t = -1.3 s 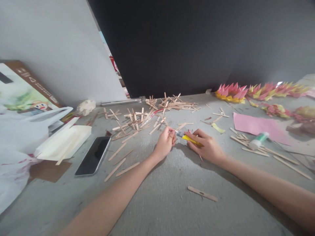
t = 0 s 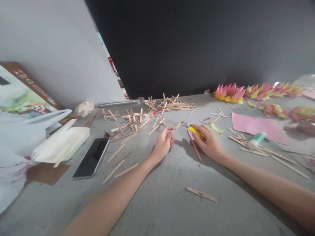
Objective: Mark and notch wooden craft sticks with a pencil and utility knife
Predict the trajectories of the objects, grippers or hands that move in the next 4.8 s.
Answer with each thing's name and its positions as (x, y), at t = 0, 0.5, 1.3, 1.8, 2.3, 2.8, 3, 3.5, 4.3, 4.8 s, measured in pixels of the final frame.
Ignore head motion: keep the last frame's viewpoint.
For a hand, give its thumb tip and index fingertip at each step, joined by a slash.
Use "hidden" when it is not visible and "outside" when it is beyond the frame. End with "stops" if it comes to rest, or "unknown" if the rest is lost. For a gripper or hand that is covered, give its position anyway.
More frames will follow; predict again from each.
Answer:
yellow and black utility knife: (197, 133) (194, 132) (200, 133) (199, 130) (192, 139) (192, 138) (190, 140) (191, 143) (191, 148) (190, 150)
wooden craft stick: (175, 129) (173, 127) (186, 143) (181, 135) (178, 129) (178, 129) (178, 130) (178, 131) (177, 131) (177, 129)
left hand: (175, 130)/(175, 131) (172, 129)/(170, 132) (185, 146)/(180, 153) (181, 139)/(179, 148) (177, 135)/(176, 143) (177, 135)/(178, 141) (176, 136)/(177, 141) (175, 136)/(176, 141) (175, 134)/(176, 141) (176, 131)/(175, 142)
right hand: (194, 133)/(190, 127) (196, 134)/(190, 130) (193, 138)/(192, 138) (197, 132)/(194, 130) (193, 141)/(185, 131) (191, 139)/(185, 130) (191, 139)/(184, 131) (189, 140)/(184, 132) (186, 139)/(181, 133) (184, 143)/(182, 146)

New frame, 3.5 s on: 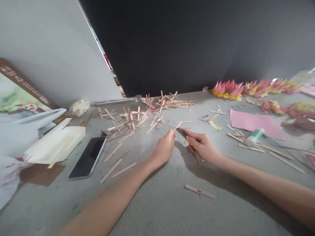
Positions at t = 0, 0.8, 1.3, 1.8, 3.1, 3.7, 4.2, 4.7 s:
yellow and black utility knife: (190, 141) (189, 146) (188, 148) (187, 153) (191, 145) (195, 143) (192, 140) (189, 145)
wooden craft stick: (176, 129) (175, 129) (174, 127) (175, 128) (181, 131) (184, 137) (182, 137) (177, 130)
left hand: (173, 134)/(174, 139) (173, 132)/(174, 139) (173, 129)/(173, 140) (175, 131)/(175, 141) (179, 136)/(179, 144) (183, 141)/(184, 149) (184, 141)/(181, 149) (178, 135)/(176, 142)
right hand: (187, 138)/(182, 130) (184, 137)/(179, 131) (181, 141)/(180, 144) (181, 142)/(178, 145) (190, 145)/(179, 134) (192, 144)/(185, 141) (186, 140)/(185, 138) (184, 143)/(183, 142)

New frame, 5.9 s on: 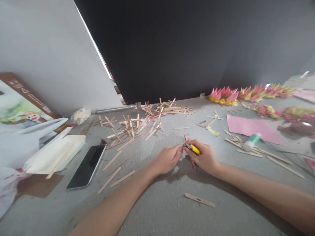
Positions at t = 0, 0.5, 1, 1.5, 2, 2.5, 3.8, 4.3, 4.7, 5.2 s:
yellow and black utility knife: (195, 149) (192, 150) (190, 150) (190, 150) (192, 149) (191, 149) (194, 145) (197, 138) (199, 138) (195, 144)
wooden craft stick: (183, 146) (183, 145) (183, 147) (183, 147) (182, 144) (183, 144) (172, 134) (181, 143) (183, 147) (176, 135)
left hand: (182, 149)/(180, 158) (183, 151)/(180, 158) (183, 152)/(180, 159) (183, 152)/(181, 159) (182, 148)/(181, 156) (183, 150)/(180, 157) (170, 138)/(170, 150) (179, 147)/(174, 156) (180, 147)/(176, 157) (175, 141)/(174, 152)
right hand: (185, 149)/(185, 147) (186, 150)/(184, 147) (187, 150)/(184, 148) (186, 151)/(185, 148) (186, 150)/(185, 146) (187, 149)/(184, 146) (186, 145)/(185, 144) (189, 141)/(187, 140) (190, 141)/(190, 143) (191, 140)/(189, 144)

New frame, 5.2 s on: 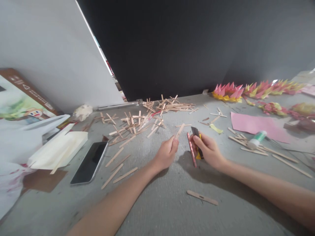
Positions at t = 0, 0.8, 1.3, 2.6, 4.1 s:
yellow and black utility knife: (198, 142) (198, 161) (198, 162) (197, 165) (197, 162)
wooden craft stick: (179, 132) (183, 136) stops
left hand: (177, 138)/(176, 149) (181, 142)/(181, 150) (181, 142)/(181, 151) (181, 143)/(180, 150) (182, 142)/(182, 150)
right hand: (194, 137)/(191, 141) (186, 144)/(190, 153) (186, 145)/(190, 155) (186, 144)/(186, 151) (187, 143)/(187, 151)

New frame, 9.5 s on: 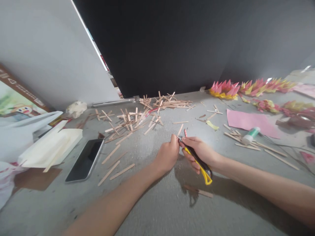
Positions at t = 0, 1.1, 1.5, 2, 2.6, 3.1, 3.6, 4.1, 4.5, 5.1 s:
yellow and black utility knife: (196, 161) (194, 149) (194, 149) (195, 146) (193, 156) (195, 156) (199, 159) (200, 159) (193, 157) (196, 154)
wooden craft stick: (179, 133) (181, 137) (180, 136) (182, 138) (178, 132) (181, 133) (182, 135) (182, 136) (180, 133) (179, 133)
left hand: (177, 143)/(177, 145) (181, 141)/(182, 148) (180, 140)/(181, 147) (183, 143)/(182, 147) (178, 139)/(178, 147) (178, 141)/(179, 146) (178, 143)/(178, 146) (178, 142)/(178, 147) (178, 139)/(178, 146) (178, 135)/(176, 146)
right hand: (181, 138)/(182, 147) (182, 138)/(185, 142) (180, 141)/(183, 142) (184, 135)/(190, 142) (182, 140)/(184, 147) (182, 138)/(185, 146) (183, 140)/(184, 146) (181, 140)/(184, 145) stops

